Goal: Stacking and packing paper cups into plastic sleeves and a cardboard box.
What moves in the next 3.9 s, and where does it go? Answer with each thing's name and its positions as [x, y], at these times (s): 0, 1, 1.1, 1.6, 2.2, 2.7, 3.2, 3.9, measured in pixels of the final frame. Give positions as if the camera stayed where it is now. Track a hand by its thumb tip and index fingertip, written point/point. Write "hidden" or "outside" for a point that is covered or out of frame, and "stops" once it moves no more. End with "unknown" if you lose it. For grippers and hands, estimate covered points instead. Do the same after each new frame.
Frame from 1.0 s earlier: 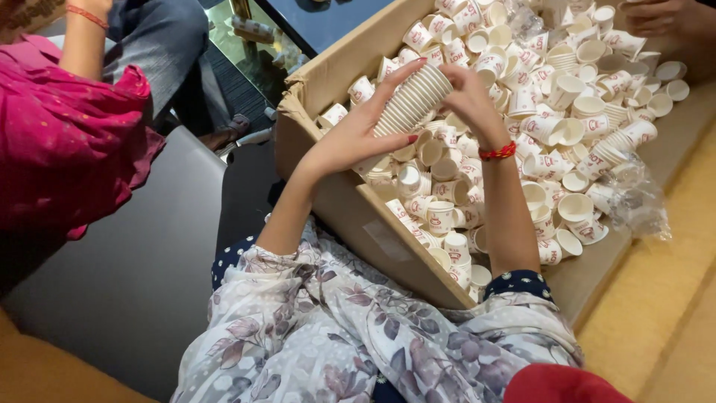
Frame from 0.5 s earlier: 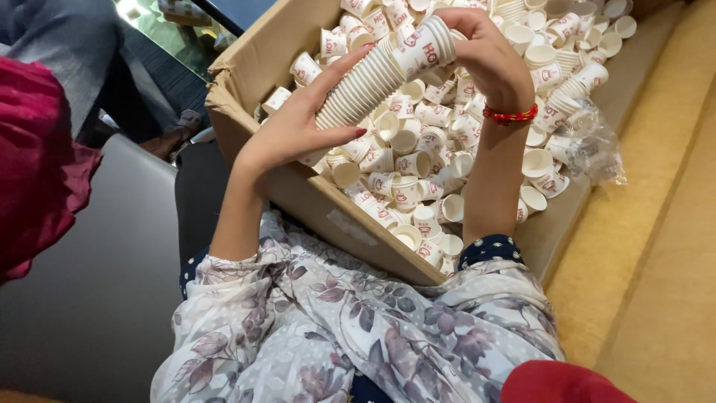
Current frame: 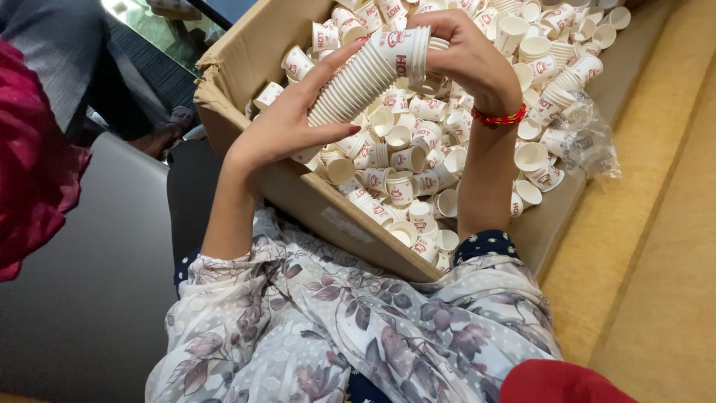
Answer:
long stack of paper cups: [349, 90] [353, 90] [355, 88] [303, 84] [278, 98] [255, 82] [258, 69] [262, 58]
clear plastic sleeve: hidden hidden hidden hidden hidden hidden [321, 4] [276, 135]
left hand: [357, 134]/[361, 45] [358, 131]/[361, 54] [352, 120]/[349, 48] [240, 42]/[262, 46] [271, 56]/[282, 55] [275, 97]/[219, 39] [276, 94]/[243, 37] [281, 91]/[248, 30]
right hand: [407, 53]/[404, 50] [396, 34]/[374, 38] [387, 44]/[375, 48] [326, 96]/[309, 77] [285, 131]/[280, 66] [287, 134]/[270, 98] [362, 8]/outside [390, 107]/[356, 111]

